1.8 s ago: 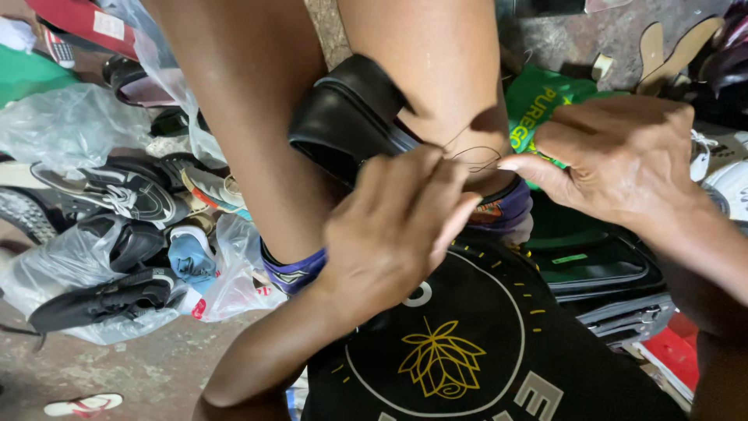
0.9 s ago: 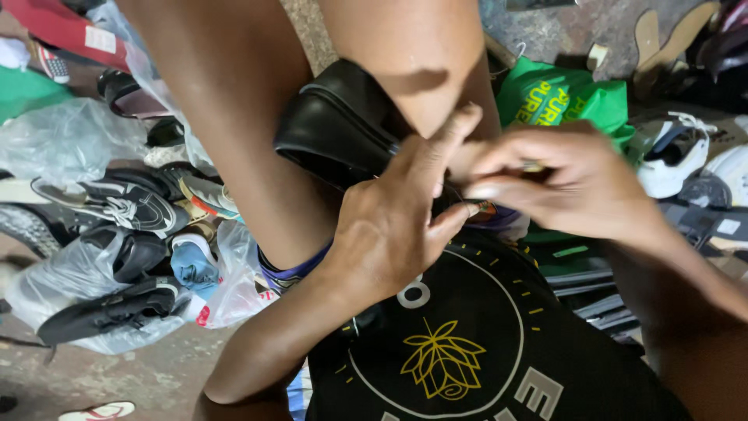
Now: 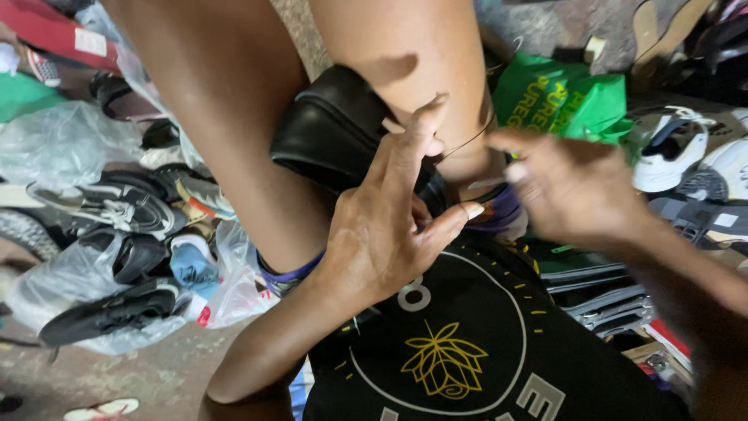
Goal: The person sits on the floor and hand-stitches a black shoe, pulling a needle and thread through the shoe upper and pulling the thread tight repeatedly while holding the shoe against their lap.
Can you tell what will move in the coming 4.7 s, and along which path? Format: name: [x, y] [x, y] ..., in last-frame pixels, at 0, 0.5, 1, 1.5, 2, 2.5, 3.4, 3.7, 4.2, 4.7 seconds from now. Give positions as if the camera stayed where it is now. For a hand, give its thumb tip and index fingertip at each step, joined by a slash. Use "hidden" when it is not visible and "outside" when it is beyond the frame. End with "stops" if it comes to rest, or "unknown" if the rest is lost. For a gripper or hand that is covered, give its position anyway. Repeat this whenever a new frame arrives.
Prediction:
black leather shoe: [346, 138] [365, 150] [364, 148] [369, 147] [361, 149] [366, 151] [356, 143] [343, 124] [362, 147] [363, 157]
wooden-handled stitching awl: [510, 158] [492, 172] [469, 188] [469, 181] [464, 186] [504, 196] [439, 172] [406, 144] [494, 133] [477, 204]
black thread: [465, 143] [453, 152] [484, 127] [284, 204] [254, 208] [253, 212] [245, 205] [236, 202] [240, 206] [254, 204]
left hand: [470, 216]/[433, 100] [345, 195]/[346, 178] [363, 204]/[327, 235] [199, 216]/[204, 221] [380, 195]/[352, 200] [371, 195]/[350, 196] [378, 198]/[361, 201] [378, 193]/[354, 195] [401, 198]/[369, 177] [381, 210]/[378, 192]
right hand: [530, 154]/[511, 127] [501, 173]/[483, 127] [423, 215]/[429, 157] [423, 211]/[428, 163] [420, 214]/[425, 164] [473, 233]/[468, 142] [408, 170]/[431, 181] [373, 135]/[406, 155] [505, 115]/[473, 123] [484, 207]/[462, 187]

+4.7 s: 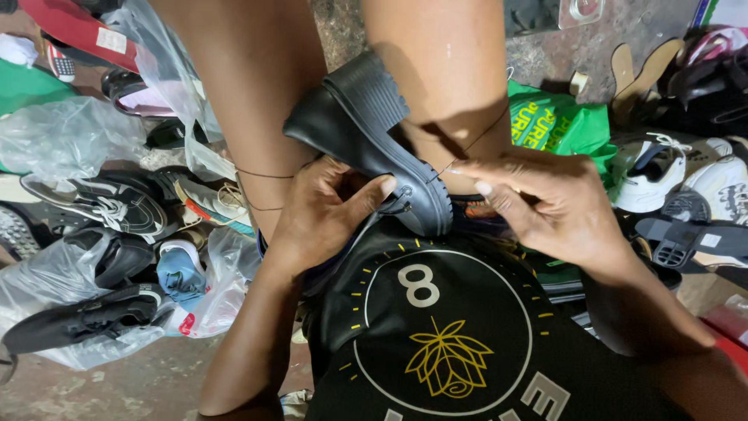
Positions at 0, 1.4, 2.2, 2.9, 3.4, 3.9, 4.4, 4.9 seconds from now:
black leather shoe: [372, 140] [376, 137] [368, 124] stops
wooden-handled stitching awl: [482, 175] [448, 164] [444, 149] [454, 122] [437, 140] [441, 157] [461, 139] [479, 122]
black thread: [263, 177] [263, 177] [255, 173] [250, 181] [244, 164] [258, 179] [258, 178] [444, 143]
left hand: [388, 187]/[386, 171] [396, 175]/[383, 179] [349, 176]/[353, 175] [334, 196]/[334, 174] [307, 187]/[308, 202] [379, 170]/[367, 180] [383, 171]/[376, 165] [384, 168]/[376, 155]
right hand: [487, 183]/[467, 163] [491, 173]/[453, 159] [446, 160]/[452, 151] [467, 340]/[440, 293] [445, 172]/[435, 130] [457, 169]/[444, 151] [454, 161]/[454, 148] [467, 150]/[513, 119]

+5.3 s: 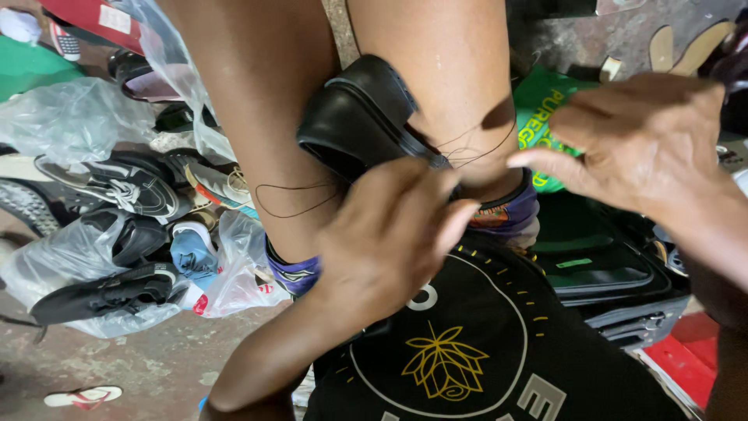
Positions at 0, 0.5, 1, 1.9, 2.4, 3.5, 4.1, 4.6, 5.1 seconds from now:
black leather shoe: [365, 126] [367, 118] [365, 118] [364, 119] [363, 119] [362, 126] [368, 129] [383, 145] [381, 146]
wooden-handled stitching awl: [515, 139] [536, 144] [525, 164] [525, 144] [522, 142] [530, 167] [541, 164] [552, 161] [487, 186]
black thread: [470, 150] [480, 156] [468, 163] [473, 158] [472, 159] [463, 158] [485, 146] [476, 154] [447, 152]
left hand: [460, 207]/[438, 176] [458, 182]/[455, 163] [442, 173]/[450, 155] [461, 163]/[461, 152] [467, 164]/[469, 148] [485, 233]/[451, 106] [487, 224]/[442, 99] [341, 211]/[328, 172] [314, 219]/[310, 229]
right hand: [522, 165]/[574, 136] [504, 167]/[547, 149] [473, 180]/[482, 132] [484, 154]/[493, 152] [480, 154]/[488, 153] [487, 146]/[484, 150] [597, 126]/[576, 78] [556, 161]/[524, 123] [449, 211]/[457, 152]

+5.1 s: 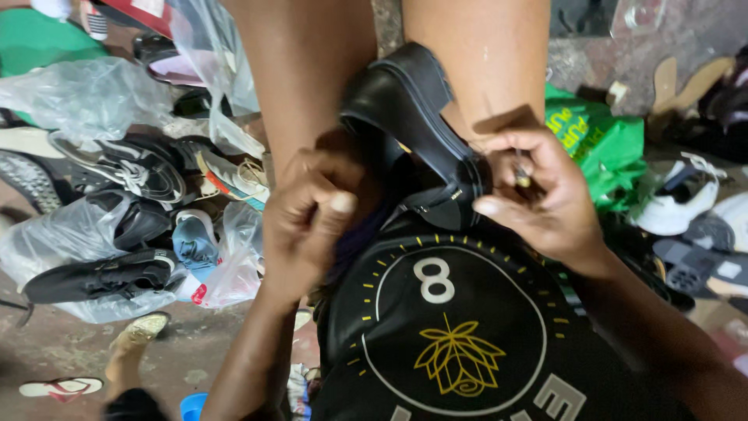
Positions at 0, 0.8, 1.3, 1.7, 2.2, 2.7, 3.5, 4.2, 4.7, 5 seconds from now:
black leather shoe: [415, 134] [410, 131] [412, 131] [408, 127] [403, 117] [399, 103] [408, 135] [406, 135] [411, 131] [413, 131]
wooden-handled stitching awl: [521, 175] [509, 172] [542, 191] [519, 174] [525, 128] [464, 142] [509, 174] [474, 180] [475, 173] [475, 170]
black thread: [482, 143] [307, 167] [301, 153] [303, 155] [303, 153] [298, 158] [306, 152] stops
left hand: [351, 196]/[344, 207] [222, 180]/[213, 181] [416, 176]/[407, 154] [408, 180]/[392, 193] [427, 185]/[424, 175] [431, 186]/[406, 196] [432, 183]/[426, 174] [430, 182]/[436, 171] [432, 180]/[436, 166] [437, 177]/[441, 162]
right hand: [477, 203]/[489, 144] [457, 198]/[469, 149] [510, 224]/[508, 136] [483, 193]/[494, 163] [498, 149]/[496, 162] [425, 129]/[451, 147] [527, 182]/[515, 166] [506, 198]/[478, 173] [509, 194]/[478, 167] [519, 197]/[481, 163]

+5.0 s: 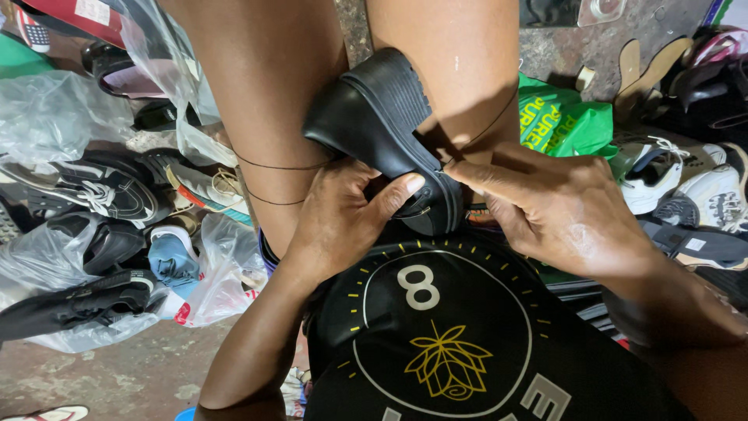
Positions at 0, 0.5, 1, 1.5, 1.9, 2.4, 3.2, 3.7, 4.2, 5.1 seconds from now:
black leather shoe: [386, 138] [387, 135] [381, 133] [391, 136] [391, 138] [389, 136] [390, 135] [393, 138] [386, 110] [378, 117]
wooden-handled stitching awl: [450, 173] [451, 168] [439, 164] [477, 160] [486, 151] [472, 156] hidden hidden [526, 166] hidden
black thread: [278, 167] [278, 167] [278, 167] [291, 163] [284, 164] [284, 163] [285, 163] [481, 141] [493, 152] [487, 137]
left hand: [413, 184]/[416, 167] [404, 191]/[387, 167] [412, 195]/[390, 150] [271, 203]/[274, 219] [363, 221]/[354, 196] [349, 184]/[359, 185] [398, 177]/[390, 165] [405, 185]/[391, 175] [475, 167]/[480, 148] [484, 209]/[460, 100]
right hand: [495, 197]/[456, 166] [498, 183]/[462, 159] [467, 173]/[446, 158] [459, 166]/[469, 161] [459, 162]/[465, 153] [459, 170]/[462, 154] [464, 163]/[471, 147] [520, 125]/[571, 98] [505, 192]/[532, 151] [524, 99]/[525, 110]

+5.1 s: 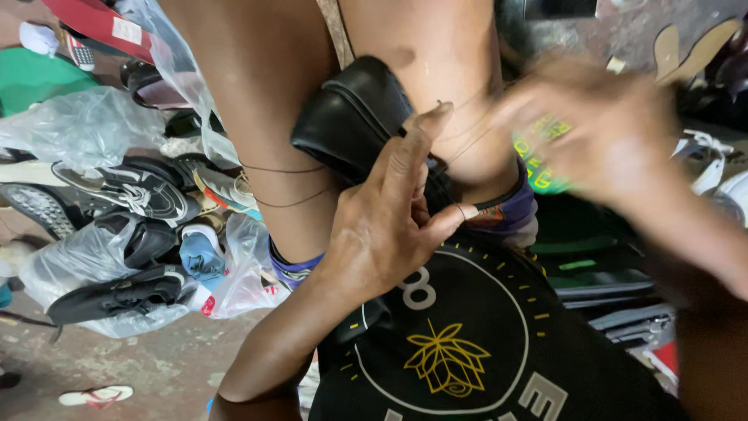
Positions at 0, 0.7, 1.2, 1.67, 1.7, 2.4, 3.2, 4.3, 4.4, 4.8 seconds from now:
black leather shoe: [356, 126] [354, 124] [372, 142] [372, 137] [371, 137] [370, 139] [359, 121] [372, 141] stops
wooden-handled stitching awl: hidden [459, 195] [482, 179] [462, 174] [463, 174] [445, 172] [424, 169] [440, 171] stops
black thread: [467, 143] [464, 132] [282, 172] [289, 177] [288, 181] [273, 178] stops
left hand: [468, 215]/[433, 108] [464, 206]/[433, 113] [368, 210]/[342, 212] [211, 192]/[199, 223] [220, 193]/[208, 215] [378, 185]/[361, 205] [396, 192]/[385, 164] [390, 177]/[373, 186] [389, 176]/[372, 186] [391, 174]/[374, 178]
right hand: [506, 102]/[509, 114] [496, 181]/[478, 160] [449, 214]/[449, 146] [415, 204]/[425, 145] [416, 205]/[425, 146] [444, 214]/[442, 141] [391, 166]/[417, 177] [475, 183]/[444, 160] [471, 186]/[438, 161] [468, 185]/[439, 162]

